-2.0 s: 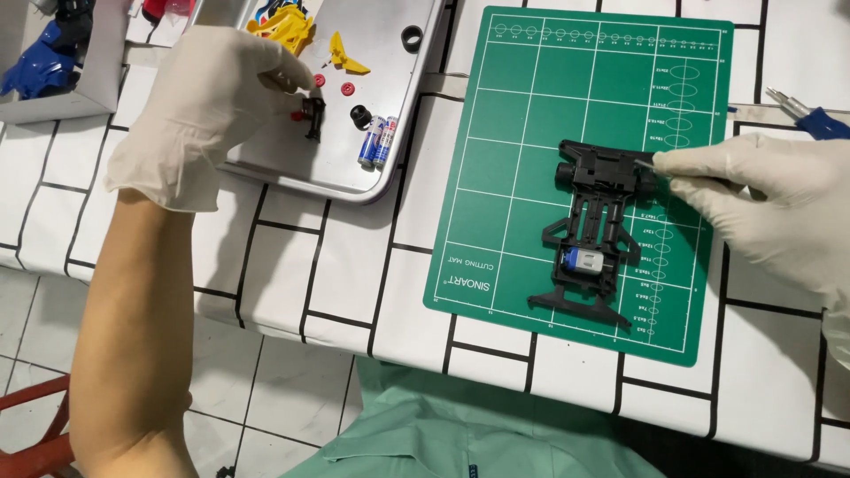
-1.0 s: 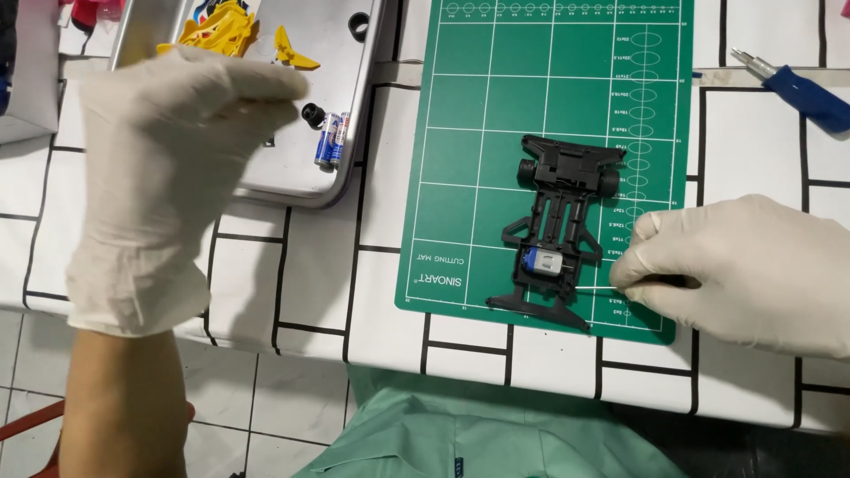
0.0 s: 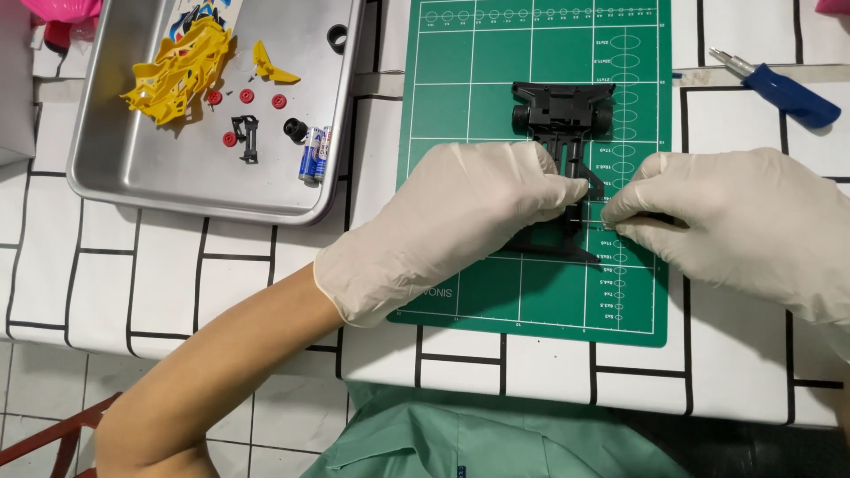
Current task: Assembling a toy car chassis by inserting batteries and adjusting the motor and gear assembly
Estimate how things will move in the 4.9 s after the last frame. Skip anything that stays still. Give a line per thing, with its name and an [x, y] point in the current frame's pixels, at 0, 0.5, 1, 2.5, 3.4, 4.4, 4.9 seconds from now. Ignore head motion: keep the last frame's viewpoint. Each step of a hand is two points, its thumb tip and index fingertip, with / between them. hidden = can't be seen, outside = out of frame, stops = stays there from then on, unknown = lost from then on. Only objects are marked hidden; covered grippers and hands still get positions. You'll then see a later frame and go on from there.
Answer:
black toy car chassis: [559, 159] [559, 159] [559, 159] [540, 142] [537, 134] [519, 137] [527, 130]
metal axle with black wheel: [600, 222] hidden hidden [581, 208] [573, 203] [563, 193] [571, 188]
left hand: [551, 197]/[548, 201] [559, 176]/[548, 209] [545, 192]/[561, 207] [551, 209]/[528, 132] [548, 201]/[526, 123] [548, 201]/[507, 132] [543, 202]/[528, 113]
right hand: [625, 227]/[611, 220] [632, 228]/[609, 220] [625, 227]/[611, 223] [611, 227]/[595, 210] [614, 208]/[589, 204] [621, 171]/[571, 179] [607, 174]/[578, 174]

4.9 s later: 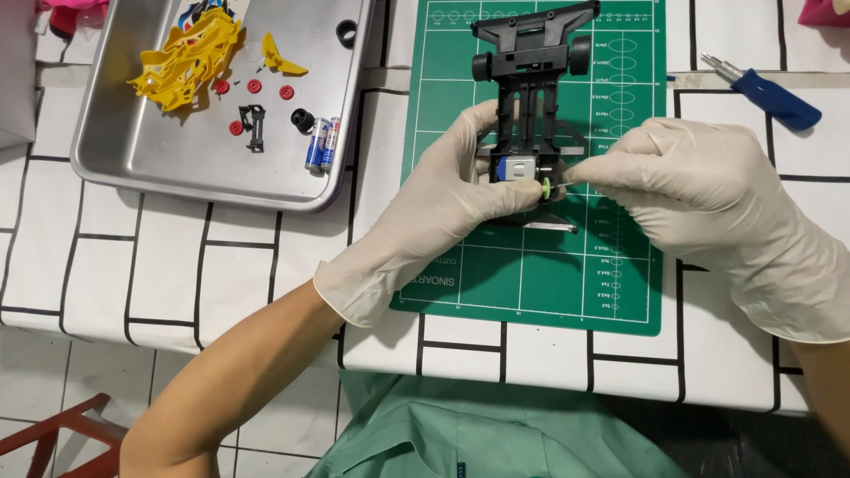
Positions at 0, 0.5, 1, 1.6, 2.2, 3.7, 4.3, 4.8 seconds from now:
metal axle with black wheel: [567, 185] [561, 184] [559, 189] [567, 188] [561, 191] [554, 194] [557, 189] [600, 173]
right hand: [602, 171]/[575, 171] [611, 170]/[574, 172] [623, 171]/[569, 178] [577, 189]/[572, 184] [576, 189]/[567, 185] [562, 179]/[559, 193] [559, 185]/[562, 188] [606, 195]/[598, 160]

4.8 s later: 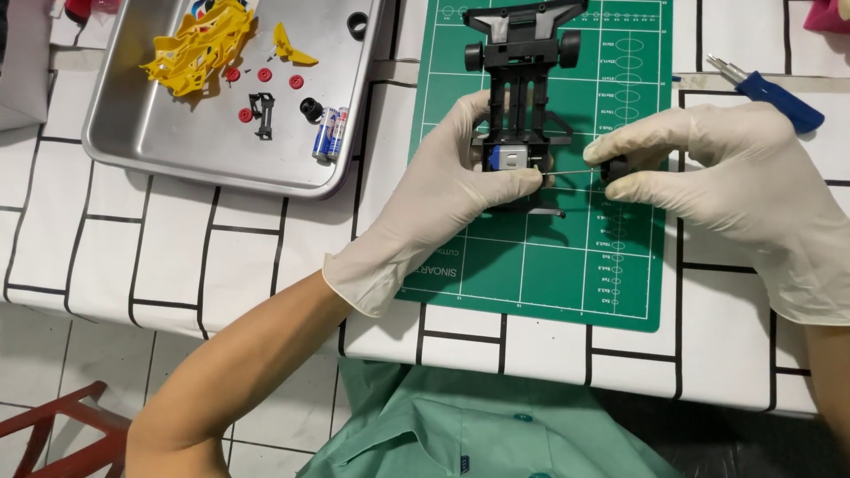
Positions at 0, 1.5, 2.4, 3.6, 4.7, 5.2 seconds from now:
black toy car chassis: [518, 112] [534, 114] [537, 113] [569, 108] [623, 81] [629, 75]
small green gear: hidden [553, 174] [555, 175] [579, 164] hidden hidden
black wheel hub: [311, 109] [311, 109] [311, 109] [311, 109] [314, 111] [481, 124]
left hand: [544, 180]/[528, 102] [519, 143]/[533, 110] [522, 144]/[534, 113] [557, 154]/[551, 101] [296, 133]/[330, 107] [482, 143]/[495, 103]
right hand: [603, 192]/[596, 156] [583, 195]/[594, 154] [584, 190]/[595, 153] [576, 174]/[577, 100] [605, 137]/[623, 70] [611, 132]/[630, 70]

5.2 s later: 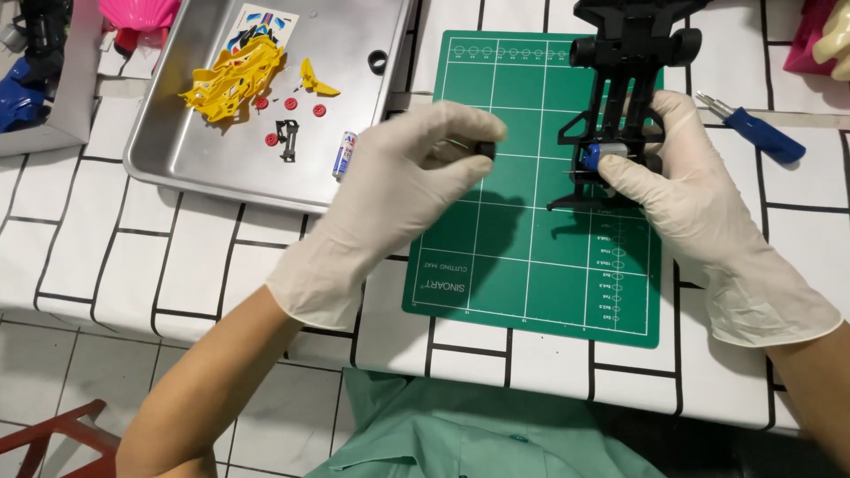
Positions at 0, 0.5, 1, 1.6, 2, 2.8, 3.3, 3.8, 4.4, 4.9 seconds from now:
black toy car chassis: [618, 109] [620, 104] [608, 110] [605, 112] [609, 110] [611, 112] [605, 118] [608, 125] [606, 122] [632, 100]
metal axle with black wheel: hidden hidden hidden hidden hidden hidden [633, 179] [630, 186] [631, 183] [652, 164]
small green gear: hidden hidden hidden hidden hidden hidden hidden [611, 182] [611, 182] [634, 163]
black wheel hub: [485, 150] [540, 154] [542, 164] [543, 170] [547, 166] [545, 172] [545, 179] [542, 176] [542, 172] [566, 155]
black rubber tire ring: [377, 61] [377, 61] [377, 61] [377, 61] [377, 61] [377, 61] [377, 61] [377, 61] [377, 61] [401, 62]
left hand: [486, 167]/[497, 132] [542, 172]/[548, 140] [544, 183]/[548, 155] [544, 192]/[552, 156] [551, 192]/[550, 151] [550, 197]/[547, 160] [545, 199]/[548, 171] [546, 195]/[540, 175] [548, 191]/[540, 175] [393, 57]/[415, 39]
right hand: [603, 159]/[619, 104] [602, 150]/[619, 95] [590, 156]/[608, 100] [589, 156]/[600, 107] [592, 157]/[605, 106] [589, 163]/[609, 108] [586, 168]/[601, 119] [581, 178]/[617, 112] [560, 192]/[610, 110] [579, 171]/[631, 100]

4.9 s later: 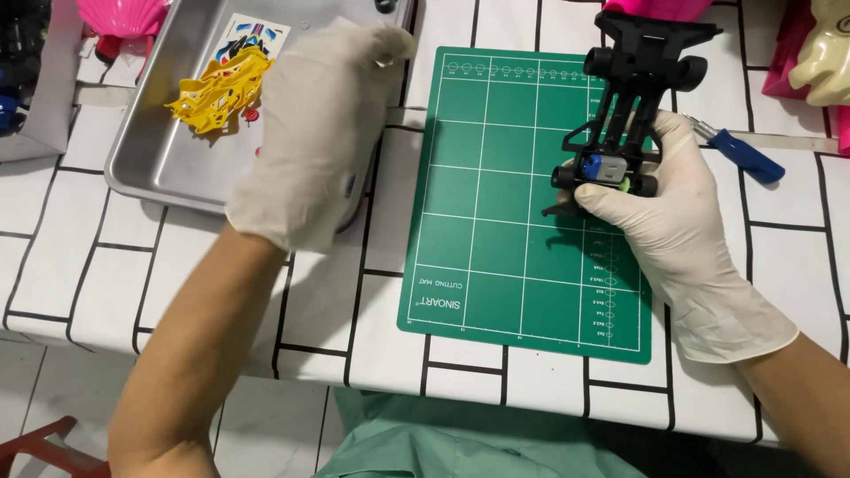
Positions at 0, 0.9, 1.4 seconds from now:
black rubber tire ring: [399, 78] [460, 85] [540, 187]
left hand: [388, 73]/[410, 56] [458, 103]/[477, 64] [537, 203]/[549, 171]

